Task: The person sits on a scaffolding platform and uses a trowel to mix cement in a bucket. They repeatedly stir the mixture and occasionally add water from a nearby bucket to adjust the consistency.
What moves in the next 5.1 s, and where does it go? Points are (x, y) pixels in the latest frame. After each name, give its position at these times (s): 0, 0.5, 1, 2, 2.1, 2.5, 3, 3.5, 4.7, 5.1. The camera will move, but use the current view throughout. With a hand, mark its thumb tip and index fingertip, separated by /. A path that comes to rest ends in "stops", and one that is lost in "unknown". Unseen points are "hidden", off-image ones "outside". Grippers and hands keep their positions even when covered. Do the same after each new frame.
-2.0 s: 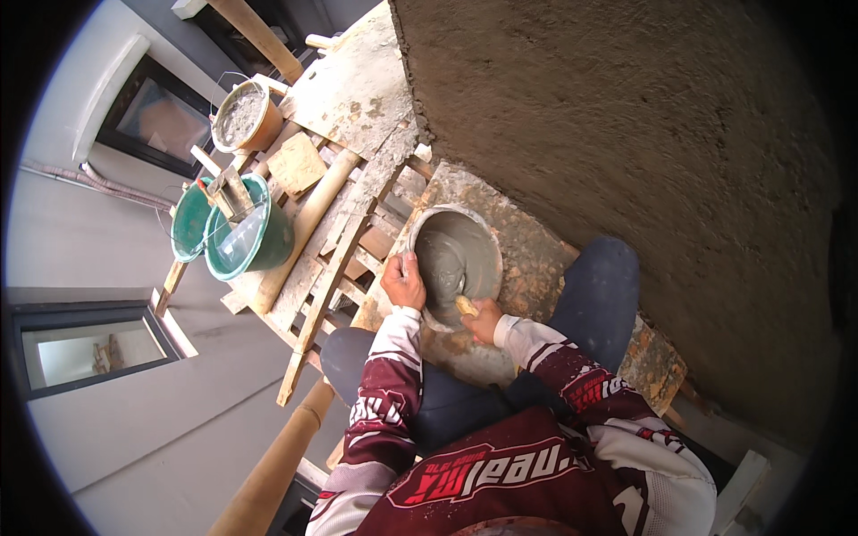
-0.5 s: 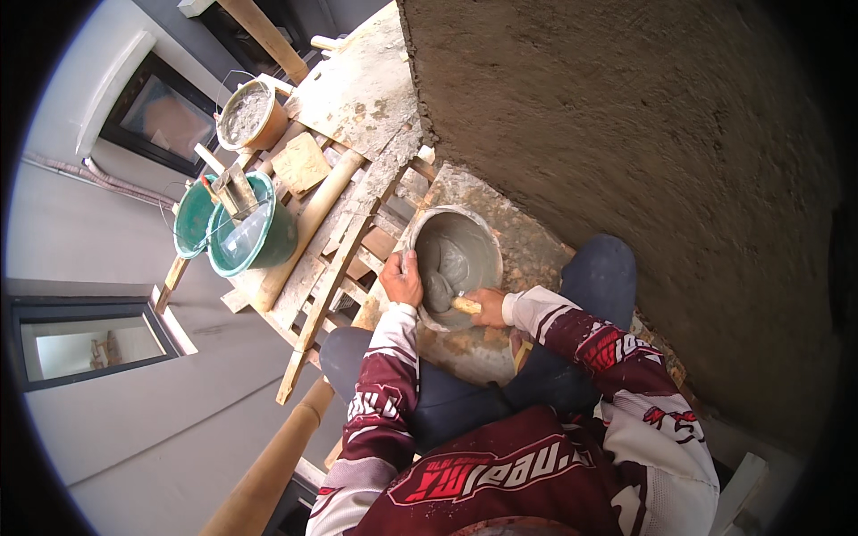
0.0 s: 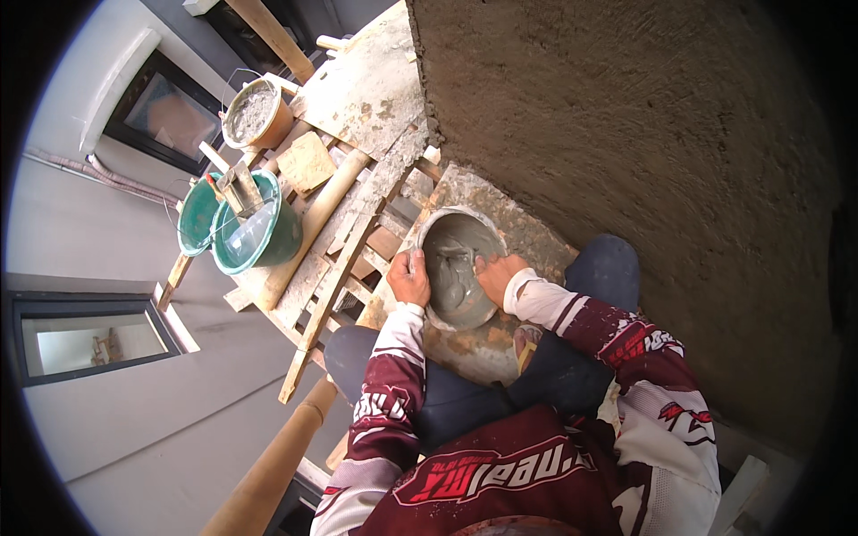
wooden-handled trowel: (471, 260) (476, 278) (479, 288) (459, 303) (455, 301) (442, 290) (486, 295) (456, 282) (462, 291) (457, 293)
grey cement mixing bucket: (460, 268) (463, 271) (458, 269) (459, 272) (456, 270) (448, 267) (450, 265) (422, 269) stops
left hand: (417, 252)/(415, 261) (421, 255)/(419, 262) (414, 255)/(412, 268) (408, 257)/(408, 269) (402, 258)/(404, 270) (392, 260)/(395, 276) (400, 256)/(404, 268) (374, 262)/(374, 275) (241, 230)/(241, 233) (242, 245)/(238, 245)
right hand: (490, 279)/(485, 258) (499, 301)/(496, 288) (493, 313)/(493, 303) (477, 326)/(476, 319) (469, 325)/(467, 319) (457, 299)/(445, 306) (509, 298)/(492, 309) (475, 293)/(479, 293) (477, 309)/(479, 291) (470, 311)/(471, 294)

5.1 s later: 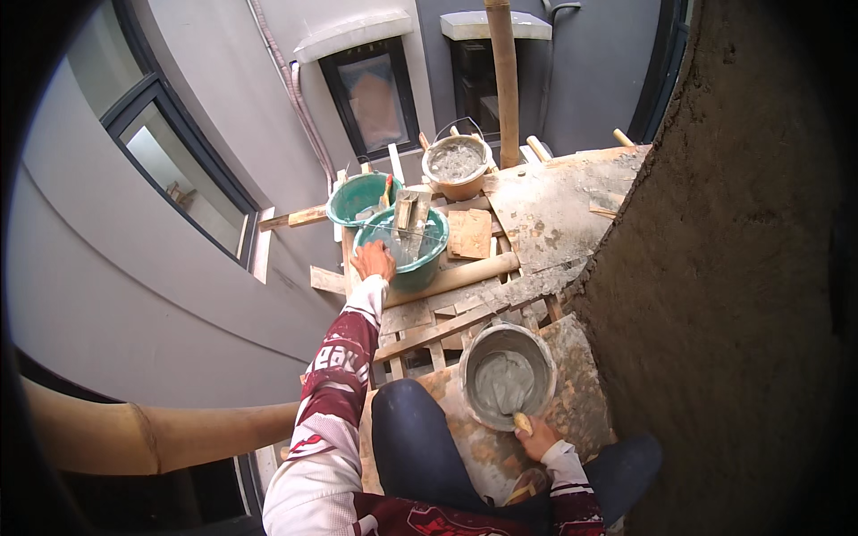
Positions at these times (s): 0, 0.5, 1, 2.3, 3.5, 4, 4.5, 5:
wooden-handled trowel: (516, 411) (514, 412) (516, 416) (533, 397) stops
clear plastic bottle scoop: (390, 247) (391, 243) (404, 243) (460, 349) (479, 352) (460, 342) (483, 349) (485, 351)
left hand: (387, 252)/(383, 249) (389, 249)/(389, 247) (396, 240)/(402, 234) (444, 357)/(452, 354) (466, 366)/(472, 364) (438, 352)/(450, 350) (472, 363)/(480, 360) (479, 369)/(481, 367)
right hand: (518, 430)/(525, 419) (515, 434)/(524, 421) (518, 438)/(527, 425) (539, 413)/(546, 407) stops

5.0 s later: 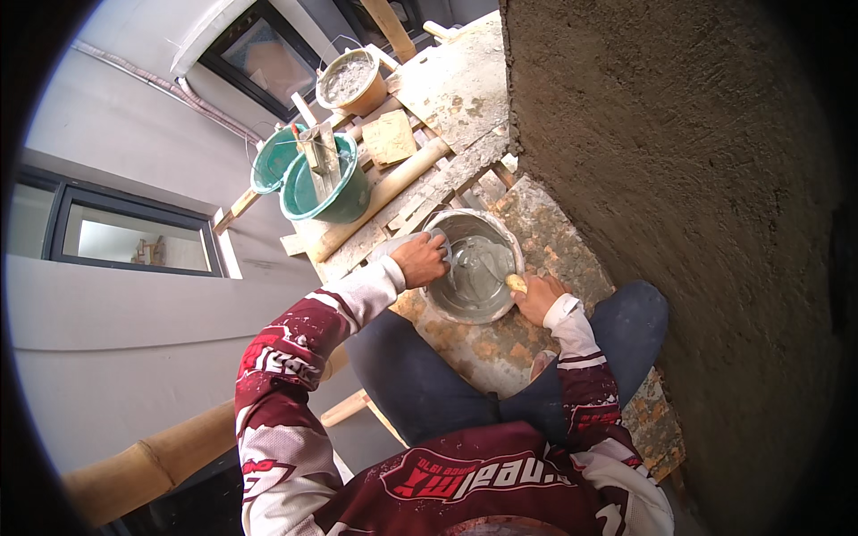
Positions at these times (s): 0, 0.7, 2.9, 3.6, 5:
wooden-handled trowel: (505, 279) (507, 278) (466, 245) (514, 270) (515, 299)
grey cement mixing bucket: (471, 267) (471, 267) (487, 262) (501, 271) (502, 269)
clear plastic bottle scoop: (432, 249) (428, 249) (310, 192) stops
left hand: (433, 270)/(436, 266) (424, 270)/(430, 263) (446, 252)/(440, 265) (463, 261)/(456, 270) (465, 256)/(457, 266)
right hand: (517, 295)/(525, 285) (518, 294)/(527, 285) (475, 263)/(484, 265) (529, 286)/(532, 266) (525, 325)/(533, 304)

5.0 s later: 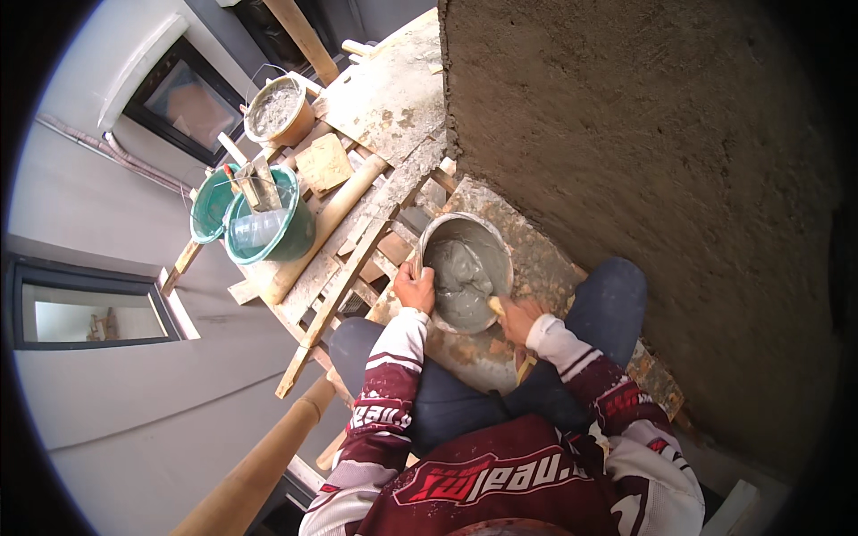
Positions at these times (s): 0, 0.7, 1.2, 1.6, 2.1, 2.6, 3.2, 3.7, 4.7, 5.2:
wooden-handled trowel: (485, 297) (481, 256) (484, 285) (463, 302) (469, 285) (470, 280) (467, 241) (480, 282) (455, 301) (469, 278)
right hand: (501, 320)/(503, 298) (492, 270)/(492, 258) (500, 294)/(499, 283) (473, 315)/(471, 313) (489, 286)/(468, 296) (474, 282)/(489, 300) (483, 264)/(488, 262) (496, 289)/(499, 278) (464, 314)/(471, 316) (491, 282)/(472, 289)

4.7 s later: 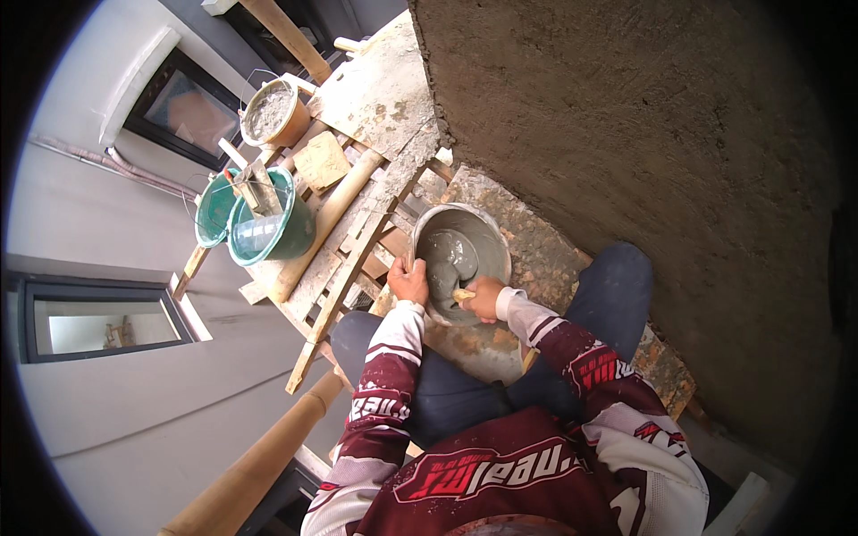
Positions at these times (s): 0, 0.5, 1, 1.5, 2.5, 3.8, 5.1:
wooden-handled trowel: (454, 292) (467, 268) (469, 270) (472, 243) (442, 262) (473, 286) (474, 276)
left hand: (418, 260)/(416, 265) (414, 260)/(412, 269) (422, 255)/(418, 263) (424, 255)/(419, 259) (419, 257)/(416, 259) (428, 255)/(422, 246) (422, 256)/(418, 262)
right hand: (463, 304)/(471, 306) (490, 271)/(471, 279) (478, 275)/(489, 288) (483, 261)/(488, 256) (459, 285)/(459, 270) (491, 300)/(499, 294) (481, 280)/(494, 295)

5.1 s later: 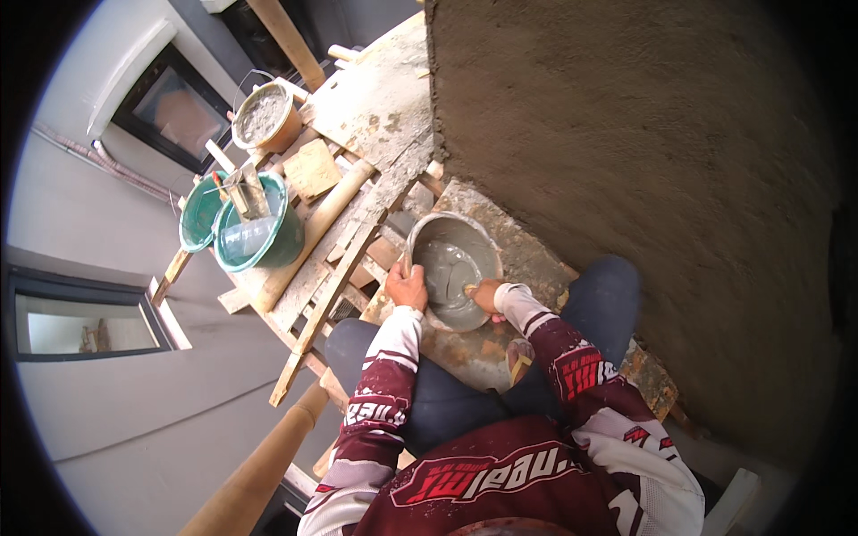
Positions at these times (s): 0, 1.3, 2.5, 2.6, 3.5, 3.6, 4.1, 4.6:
wooden-handled trowel: (465, 288) (469, 265) (467, 278) (474, 288) (459, 265) (453, 283) (461, 259) (470, 284)
right hand: (473, 292)/(485, 307) (483, 281)/(483, 272) (488, 283)/(470, 290) (492, 286)/(476, 297) (469, 281)/(472, 277) (467, 292)/(470, 288) (473, 278)/(475, 269) (494, 296)/(485, 281)

